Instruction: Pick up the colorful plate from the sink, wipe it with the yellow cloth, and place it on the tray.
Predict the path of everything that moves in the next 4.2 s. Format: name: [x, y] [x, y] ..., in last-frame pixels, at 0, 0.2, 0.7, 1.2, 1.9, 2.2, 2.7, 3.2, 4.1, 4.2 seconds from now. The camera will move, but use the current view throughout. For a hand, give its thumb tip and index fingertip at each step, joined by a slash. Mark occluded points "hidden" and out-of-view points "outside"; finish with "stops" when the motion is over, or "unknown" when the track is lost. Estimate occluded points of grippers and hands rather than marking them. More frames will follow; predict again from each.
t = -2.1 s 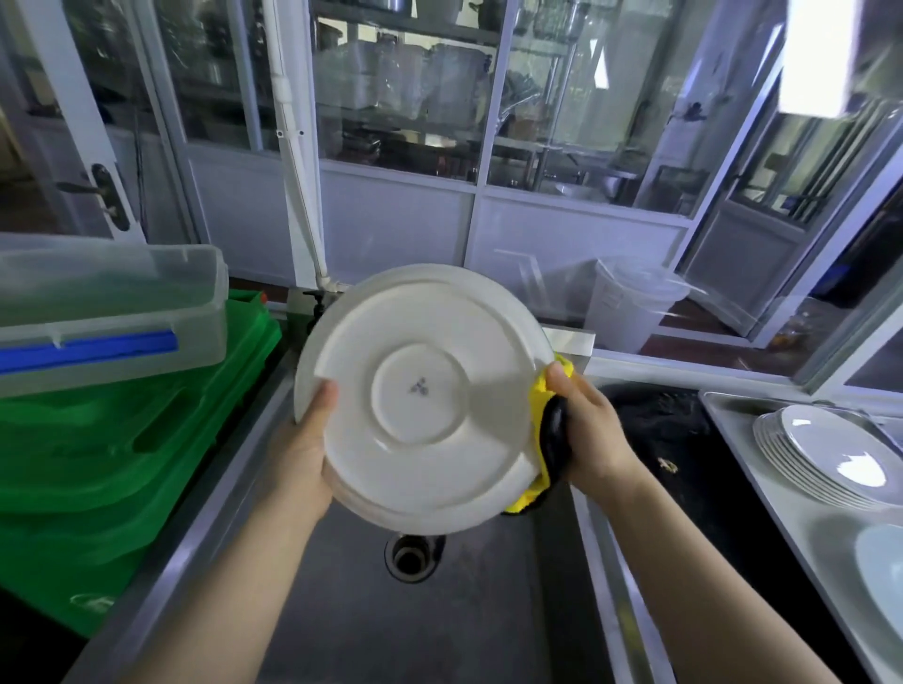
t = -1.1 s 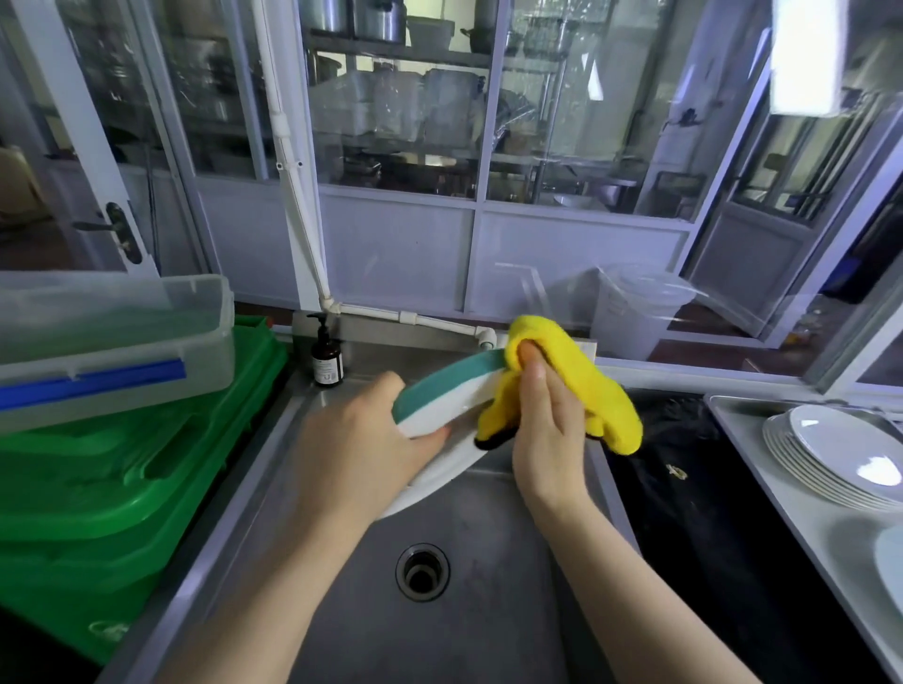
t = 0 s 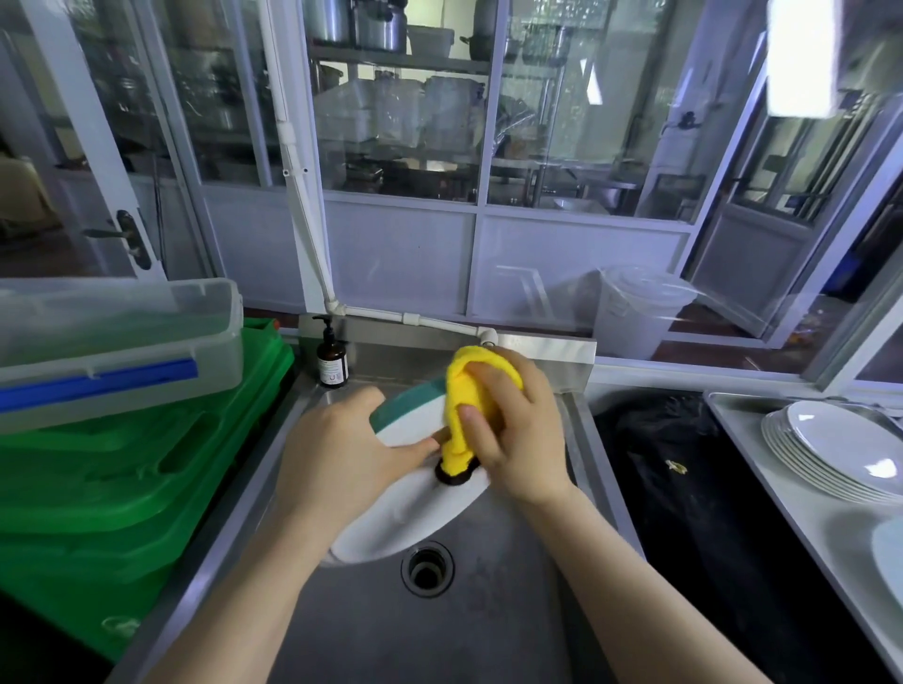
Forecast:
teal and orange plate: [413, 468] [412, 454] [404, 423] [416, 412] [441, 327] [423, 261] [452, 301] [468, 319] [461, 198] [459, 214]
yellow cloth with black trim: [473, 402] [512, 453] [529, 477] [504, 411] [597, 402] [529, 398] [609, 318] [630, 303] [548, 353] [537, 346]
left hand: [437, 441]/[384, 432] [420, 434]/[361, 433] [318, 383]/[299, 372] [383, 411]/[375, 327] [392, 275]/[345, 246] [300, 254]/[293, 272] [352, 318]/[336, 277] [374, 314]/[367, 261] [391, 246]/[336, 207] [392, 255]/[342, 220]
right hand: [463, 397]/[467, 363] [518, 391]/[524, 360] [499, 402]/[495, 384] [465, 420]/[493, 378] [561, 342]/[561, 300] [529, 296]/[521, 293] [561, 287]/[571, 258] [591, 258]/[592, 222] [475, 330]/[502, 296] [464, 327]/[494, 288]

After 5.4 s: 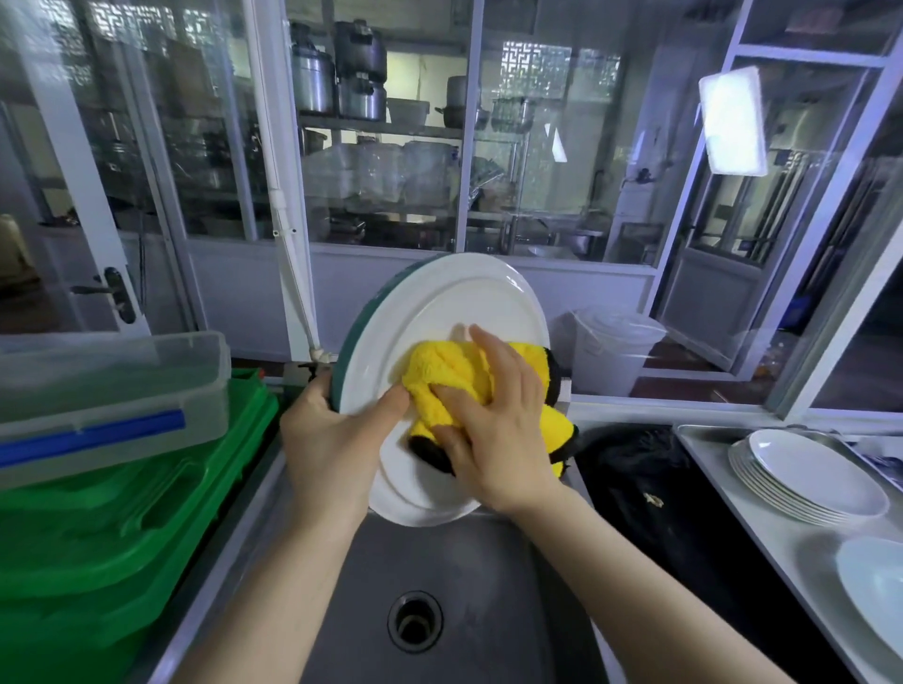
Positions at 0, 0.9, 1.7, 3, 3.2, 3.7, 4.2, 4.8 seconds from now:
teal and orange plate: [444, 389] [451, 389] [472, 462] [612, 521] [605, 550] [640, 507] [721, 591] outside
yellow cloth with black trim: [480, 403] [561, 424] [577, 588] outside stops
left hand: [401, 392]/[381, 363] [402, 393]/[371, 381] [428, 471]/[406, 462] [595, 553]/[566, 561] [602, 564]/[586, 580] [534, 530]/[539, 524] [622, 570]/[624, 556] [812, 596]/[812, 592]
right hand: [432, 412]/[431, 384] [560, 350]/[553, 342] [550, 525]/[574, 482] [678, 511]/[651, 531] [682, 494]/[629, 529] [725, 566]/[705, 531] outside/[808, 623] outside

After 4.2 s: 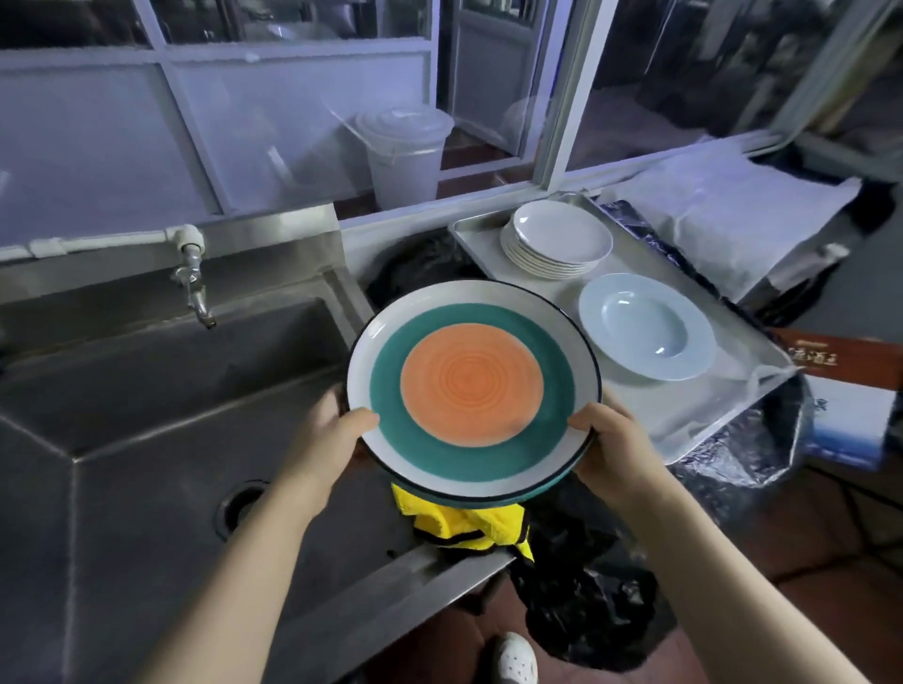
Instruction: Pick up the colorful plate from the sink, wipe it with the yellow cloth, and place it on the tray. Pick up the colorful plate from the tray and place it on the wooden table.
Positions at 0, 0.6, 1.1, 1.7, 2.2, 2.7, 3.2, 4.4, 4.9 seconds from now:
teal and orange plate: [473, 388] [637, 327] [663, 316] [661, 318] [658, 319] [677, 320] [730, 378] hidden hidden
left hand: [377, 411]/[381, 393] [558, 346]/[558, 342] [592, 344]/[589, 344] [598, 342]/[591, 345] [604, 329]/[574, 291] [607, 338]/[607, 280] [625, 378]/[651, 315] unknown
right hand: [564, 425]/[544, 382] [691, 343]/[691, 356] [712, 329]/[716, 333] [708, 325]/[709, 311] [695, 327]/[702, 300] [722, 334]/[724, 299] [794, 422]/[828, 360] unknown

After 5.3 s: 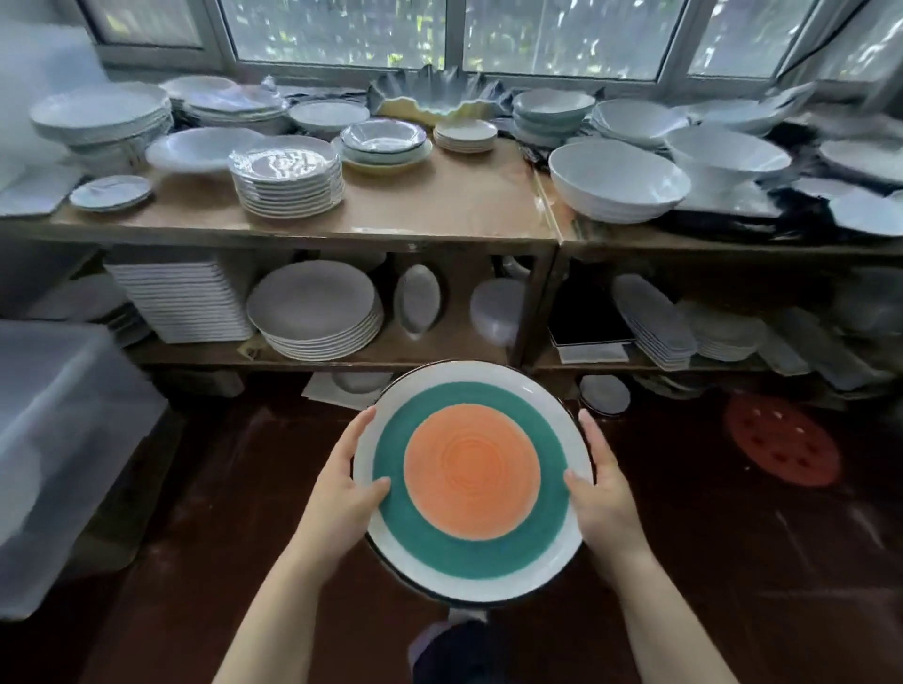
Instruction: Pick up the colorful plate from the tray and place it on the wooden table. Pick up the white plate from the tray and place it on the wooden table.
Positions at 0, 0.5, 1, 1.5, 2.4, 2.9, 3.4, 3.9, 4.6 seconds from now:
teal and orange plate: [473, 474] [439, 240] [463, 179] [488, 161] [496, 154] [489, 149] [489, 149] hidden hidden
left hand: [391, 486]/[380, 409] [390, 254]/[380, 208] [424, 187]/[426, 151] [451, 172]/[456, 145] [462, 163]/[466, 139] [443, 165]/[445, 159] [495, 177]/[512, 170] [633, 400]/[674, 413] unknown
right hand: [559, 470]/[574, 414] [497, 249]/[501, 227] [512, 196]/[518, 188] [526, 180]/[532, 169] [532, 170]/[541, 163] [513, 173]/[505, 181] [551, 213]/[547, 212] [667, 588]/[682, 572] unknown

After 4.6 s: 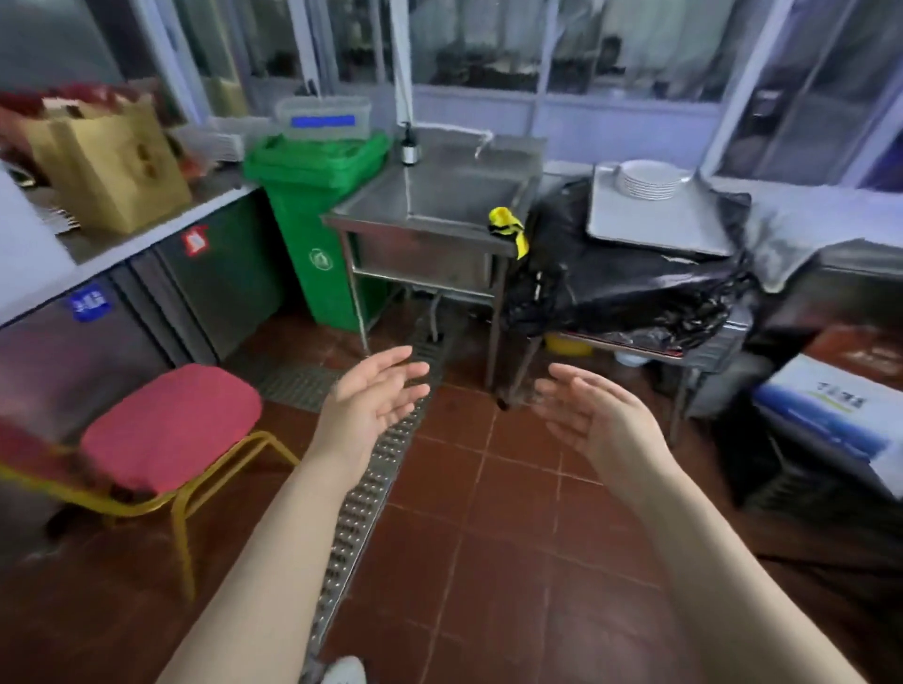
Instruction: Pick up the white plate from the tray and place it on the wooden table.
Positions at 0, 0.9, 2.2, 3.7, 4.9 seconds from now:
plain white plate: [652, 172] [652, 172] [648, 188] [647, 171] [672, 200]
left hand: [401, 374]/[411, 351] [558, 176]/[564, 169] [628, 174]/[614, 167] [626, 166]/[634, 146] [648, 185]/[662, 154]
right hand: [569, 385]/[547, 372] [654, 190]/[649, 185] [676, 179]/[675, 183] [669, 160]/[675, 147] [701, 203]/[727, 168]

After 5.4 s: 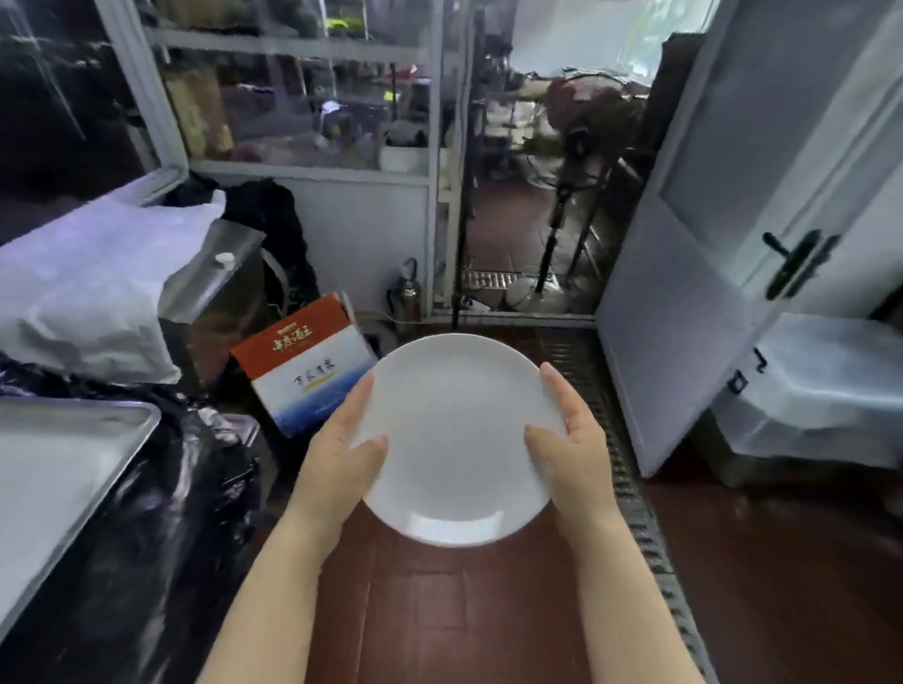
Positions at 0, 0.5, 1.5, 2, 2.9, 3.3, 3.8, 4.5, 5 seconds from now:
plain white plate: [456, 439] outside outside outside outside outside outside outside hidden
left hand: [389, 434]/[375, 370] outside outside outside outside outside outside outside outside
right hand: [533, 432]/[540, 365] outside outside outside outside outside outside outside outside

